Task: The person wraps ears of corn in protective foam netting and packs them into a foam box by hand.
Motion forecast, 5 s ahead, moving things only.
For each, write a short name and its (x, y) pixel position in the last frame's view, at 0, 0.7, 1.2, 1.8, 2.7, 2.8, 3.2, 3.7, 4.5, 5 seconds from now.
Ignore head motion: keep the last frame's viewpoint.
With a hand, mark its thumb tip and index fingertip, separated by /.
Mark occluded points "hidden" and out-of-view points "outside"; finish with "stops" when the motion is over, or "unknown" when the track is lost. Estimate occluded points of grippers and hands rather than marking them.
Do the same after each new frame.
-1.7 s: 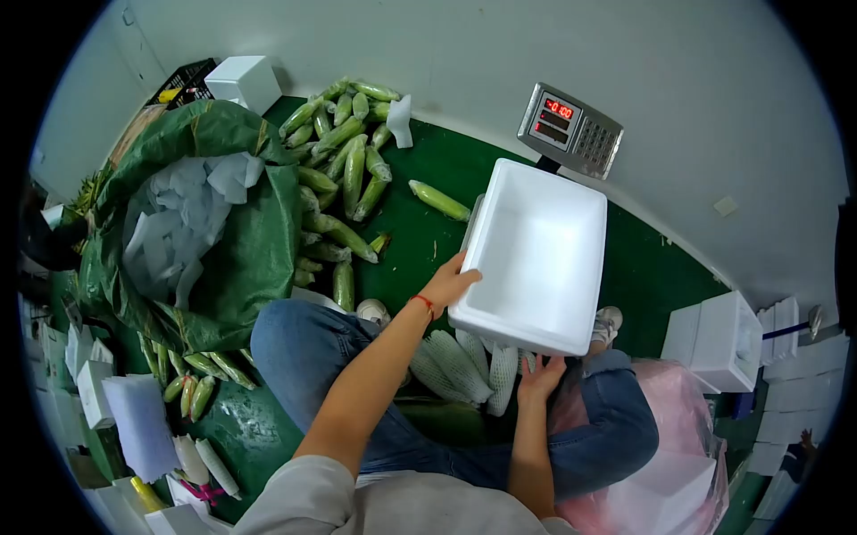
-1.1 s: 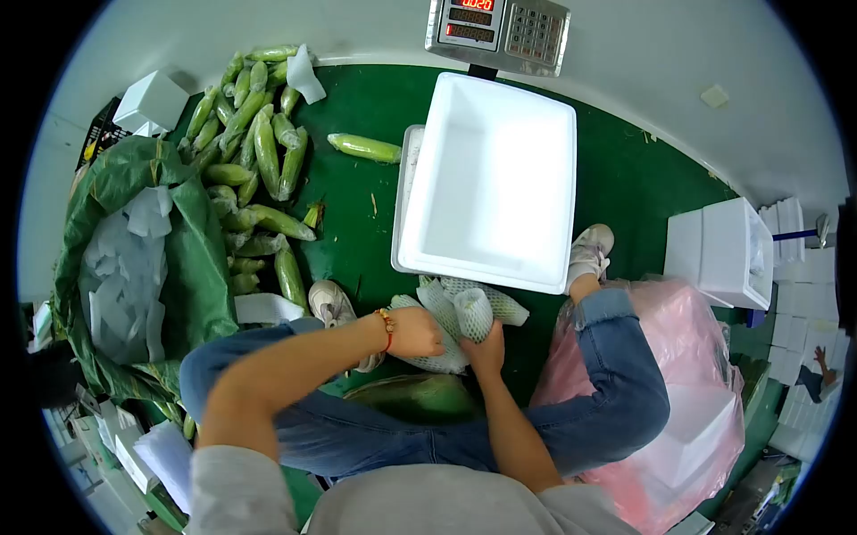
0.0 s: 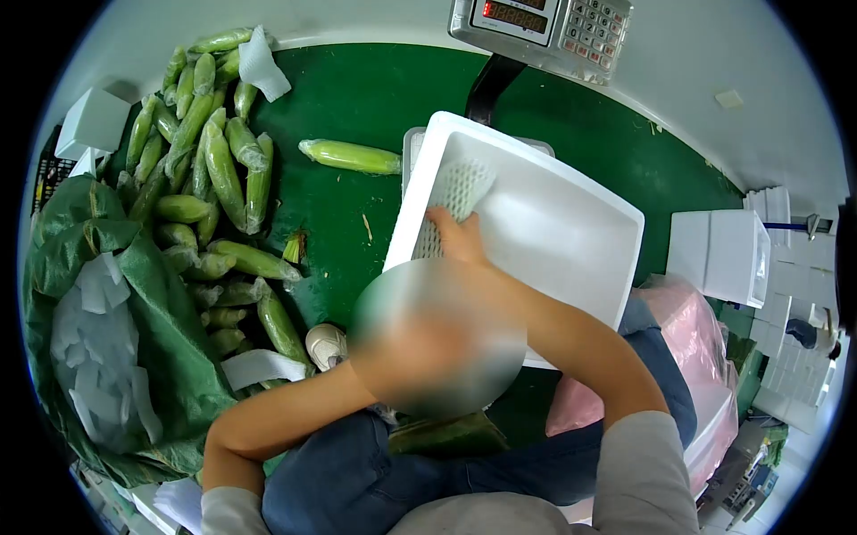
white foam box: (520, 241) (517, 232) (517, 232) (519, 217) (510, 212) stops
corn ear in foam net: hidden hidden (478, 420) (442, 200) (449, 182) stops
corn ear in foam net: hidden hidden hidden (453, 365) (542, 384) (613, 309) (561, 289) (517, 273) stops
corn ear in foam net: (435, 380) (435, 380) (435, 380) (435, 380) (359, 374) (308, 355) (512, 225) (526, 246) (538, 229) (538, 229)
corn ear in foam net: (512, 338) (512, 338) (512, 338) (512, 338) (512, 338) (512, 338) (512, 338) (533, 283) (562, 183) (557, 198)
white foam net sleeve: (264, 368) (264, 368) (264, 368) (264, 368) (264, 368) (264, 368) (264, 368) (264, 367) (265, 366) (151, 364)
green woven sack of foam nets: (120, 334) (120, 334) (120, 334) (120, 334) (120, 334) (120, 334) (120, 334) (120, 334) (120, 334) (99, 354)
left hand: (458, 353)/(467, 334) (450, 358)/(472, 329) (388, 309)/(369, 251) (405, 277)/(389, 208) (321, 404)/(336, 359) (295, 405)/(279, 347) (461, 286)/(508, 181) (528, 261)/(560, 230) (255, 398)/(254, 378) (134, 368)/(131, 365)
right hand: (433, 210)/(443, 207) (439, 406)/(436, 385) (488, 451)/(476, 372) (425, 191)/(459, 184) (555, 433)/(556, 368) (609, 365)/(615, 303) (518, 285)/(513, 246) (495, 348)/(486, 324) (590, 223)/(573, 175) (470, 321)/(444, 288)

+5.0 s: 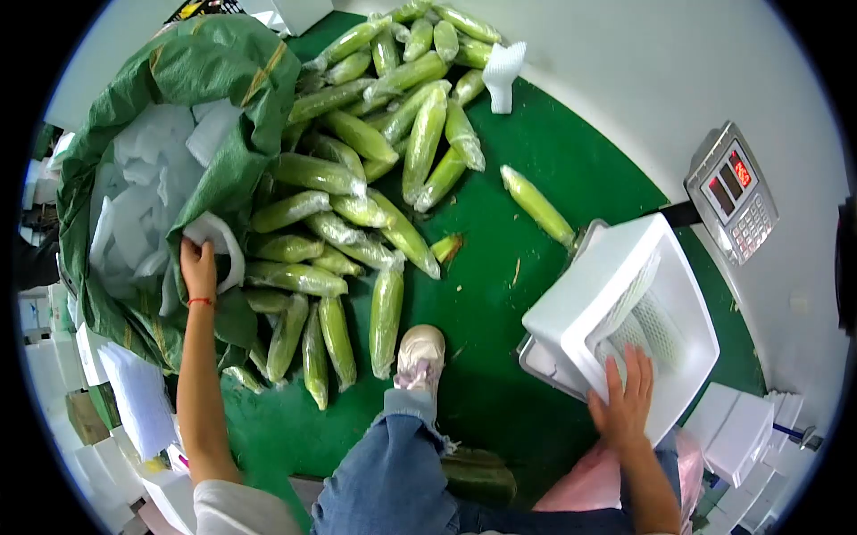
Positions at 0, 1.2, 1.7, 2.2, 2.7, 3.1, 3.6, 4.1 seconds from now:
plastic-wrapped corn ear: (538, 206) (538, 206) (538, 206) (538, 206) (490, 298) (499, 346) (716, 357) (638, 344)
white foam net sleeve: (218, 246) (433, 306) (456, 357) (498, 311) (505, 346) (499, 345) (712, 361) (638, 344)
green woven sack of foam nets: (167, 194) (263, 151) stops
left hand: (205, 238)/(201, 233) (437, 283)/(414, 239) (476, 317)/(476, 312) (477, 280)/(475, 271) (480, 315)/(496, 296) (474, 302)/(482, 282) (232, 139)/(229, 133) (468, 352)/(479, 353)
right hand: (598, 392)/(608, 360) (490, 267)/(490, 256) (488, 327)/(475, 328) (494, 312)/(500, 298) (509, 320)/(508, 304) (493, 313)/(488, 313) (676, 365)/(704, 324) (511, 376)/(525, 297)

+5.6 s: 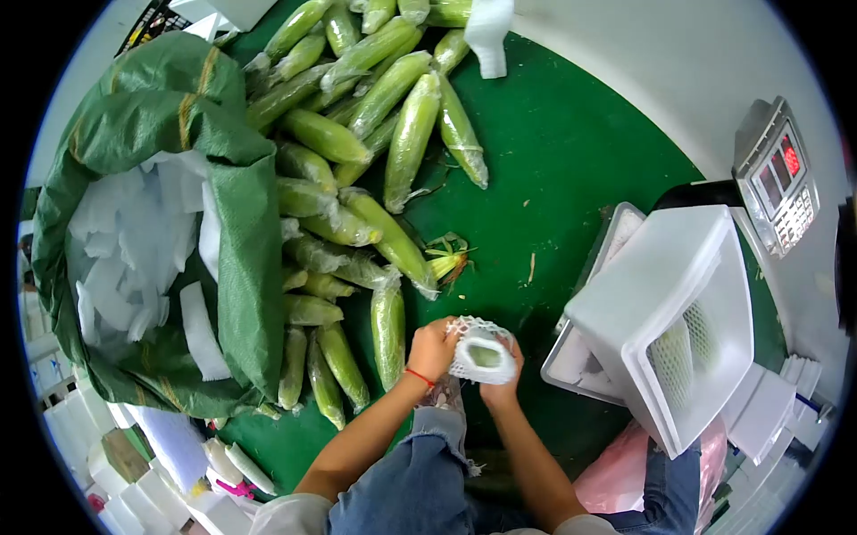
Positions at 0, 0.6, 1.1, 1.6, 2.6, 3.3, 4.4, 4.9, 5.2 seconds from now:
plastic-wrapped corn ear: (482, 353) (711, 424) (669, 359) (672, 364) (672, 364) (672, 364) (672, 364) (676, 359) (676, 357)
plastic-wrapped corn ear: (388, 94) (388, 94) (389, 93) (467, 292) (469, 289) (465, 361) (676, 477) (694, 461) (692, 458)
white foam net sleeve: (481, 350) (703, 428) (668, 359) (672, 364) stops
white foam net sleeve: hidden hidden hidden hidden (484, 332) (463, 361) (675, 477) (693, 461) (692, 458)
left hand: (461, 328)/(460, 325) (538, 345)/(556, 278) (398, 110)/(374, 91) (205, 212)/(171, 189) (437, 312)/(442, 286) (444, 328)/(449, 321) (692, 432)/(705, 407) (689, 401)/(706, 364) (668, 408)/(711, 375)
right hand: (500, 335)/(491, 332) (707, 418)/(748, 369) (675, 405)/(686, 374) (454, 322)/(488, 286) (480, 338)/(486, 320) (492, 323)/(490, 326) (665, 499)/(646, 458) (688, 477)/(680, 431) (686, 474)/(677, 430)

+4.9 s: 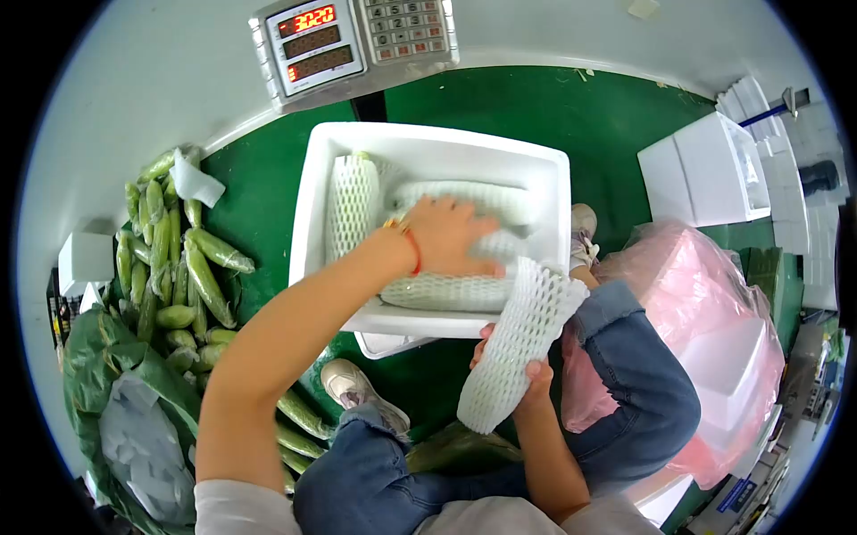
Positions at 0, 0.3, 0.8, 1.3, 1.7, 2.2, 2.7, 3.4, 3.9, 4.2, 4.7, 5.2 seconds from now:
plastic-wrapped corn ear: (462, 250) (460, 248) (444, 241) (459, 230) (459, 230) (459, 230) (450, 223) (368, 424) (371, 414) stops
plastic-wrapped corn ear: (520, 345) (514, 343) (413, 203) (406, 204) (406, 204) (386, 205) (379, 220) (267, 420) (229, 412) stops
plastic-wrapped corn ear: (244, 344) (244, 344) (244, 344) (244, 344) (244, 344) (244, 344) (244, 344) (244, 344) (244, 344) (230, 342) (272, 340) (242, 333)
white foam net sleeve: (471, 250) (475, 249) (454, 241) (467, 228) (467, 228) (467, 228) (460, 222) (372, 427) (371, 414) stops
white foam net sleeve: (520, 345) (514, 343) (412, 203) (406, 204) (406, 204) (386, 205) (379, 220) (267, 420) (229, 412) stops
green woven sack of foam nets: (134, 421) (134, 421) (134, 421) (134, 421) (134, 421) (134, 421) (134, 421) (134, 421) (132, 440) (131, 440) (144, 435) (145, 433)
left hand: (484, 281)/(487, 226) (466, 307)/(488, 234) (458, 314)/(462, 258) (262, 438)/(272, 443) (280, 434)/(284, 437) (297, 432)/(300, 429) (293, 407)/(294, 398) (195, 459)/(194, 456) (145, 477)/(128, 465) (212, 468)/(184, 457) (209, 409)/(203, 413) (163, 372)/(162, 369)
right hand: (532, 367)/(499, 317) (533, 362)/(496, 318) (452, 210)/(431, 179) (593, 205)/(595, 136) (567, 196)/(580, 152) (427, 249)/(395, 199) (434, 240)/(402, 193) (356, 428)/(336, 394) (300, 400)/(290, 374) (241, 356)/(235, 335) (272, 351)/(281, 343) (244, 349)/(253, 338)

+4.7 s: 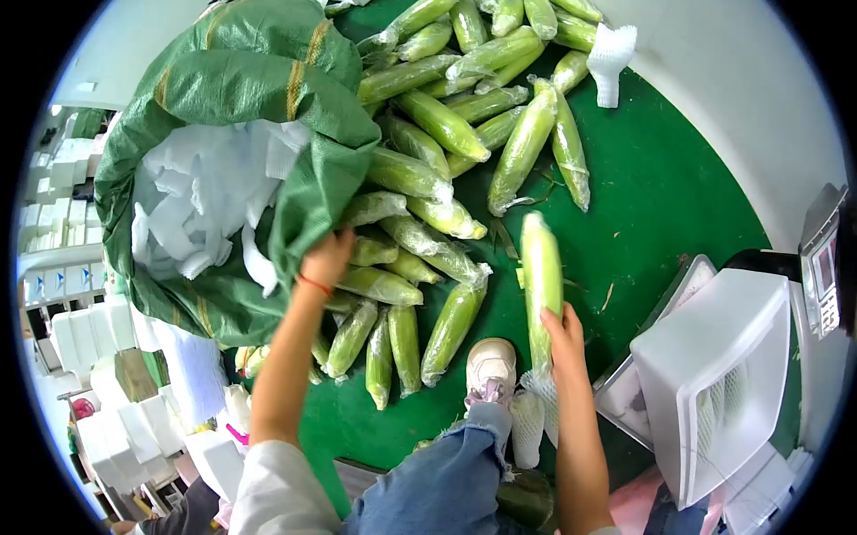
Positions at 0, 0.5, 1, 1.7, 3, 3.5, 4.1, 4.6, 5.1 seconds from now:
plastic-wrapped corn ear: (541, 292) (556, 274) (471, 194) (588, 304) (565, 260) stops
plastic-wrapped corn ear: (381, 161) (374, 153) (418, 141) (542, 264) (506, 239) stops
plastic-wrapped corn ear: hidden hidden (432, 217) (550, 300) (552, 267) (552, 267) (508, 387) (526, 389) (727, 393)
white foam net sleeve: hidden hidden hidden hidden (510, 380) (528, 411) (481, 417) (507, 387) (727, 393)
left hand: (354, 239)/(336, 229) (381, 169)/(365, 153) (435, 172)/(432, 159) (516, 343)/(519, 304) (518, 370)/(512, 351) (521, 396)/(527, 389) (479, 369)/(489, 360) (532, 295)/(549, 287) (487, 347)/(495, 333)
right hand: (542, 311)/(544, 303) (551, 299)/(546, 282) (462, 235)/(461, 191) (561, 328)/(603, 317) (512, 389)/(532, 327) (555, 359)/(545, 348) (522, 366)/(517, 356) (575, 323)/(595, 293) (726, 421)/(746, 381)

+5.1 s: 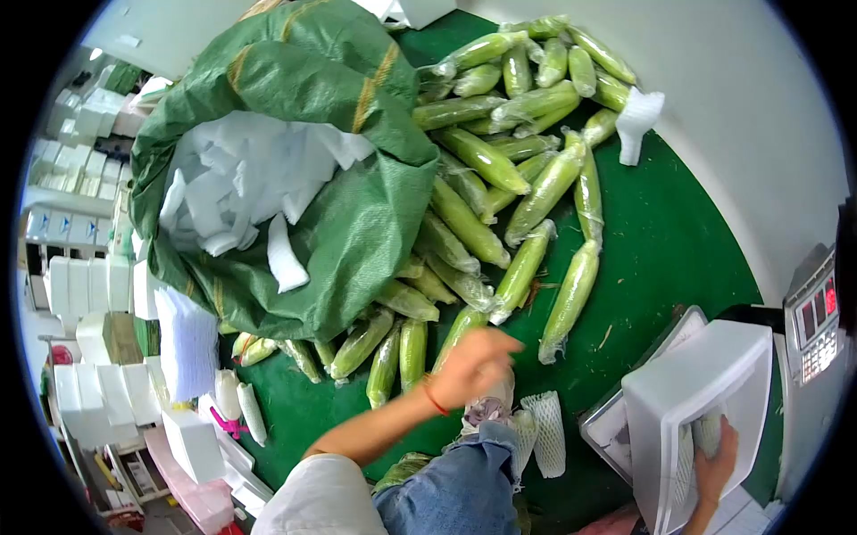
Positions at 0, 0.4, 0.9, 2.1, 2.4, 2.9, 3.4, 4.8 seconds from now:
plastic-wrapped corn ear: (708, 431) (697, 445) (682, 463) stops
plastic-wrapped corn ear: (516, 183) (516, 183) (516, 183) (516, 183) (516, 183) (516, 183) (524, 179) (549, 466)
white foam net sleeve: (708, 431) (696, 446) (680, 465) stops
white foam net sleeve: (341, 147) (348, 143) (326, 182) (564, 420) (548, 421) (544, 210) (521, 179) (599, 477)
left hand: (503, 362)/(513, 349) (367, 138)/(366, 137) (352, 215)/(343, 206) (542, 370)/(544, 359) (534, 364)/(541, 359) (500, 193)/(501, 159) (517, 172)/(501, 147) (593, 395)/(592, 404)
right hand: (705, 458)/(727, 421) (669, 454)/(680, 439) (547, 473)/(560, 458) (548, 392)/(552, 349) (555, 369)/(550, 368) (555, 224)/(565, 212) (519, 189)/(516, 184) (600, 424)/(602, 409)

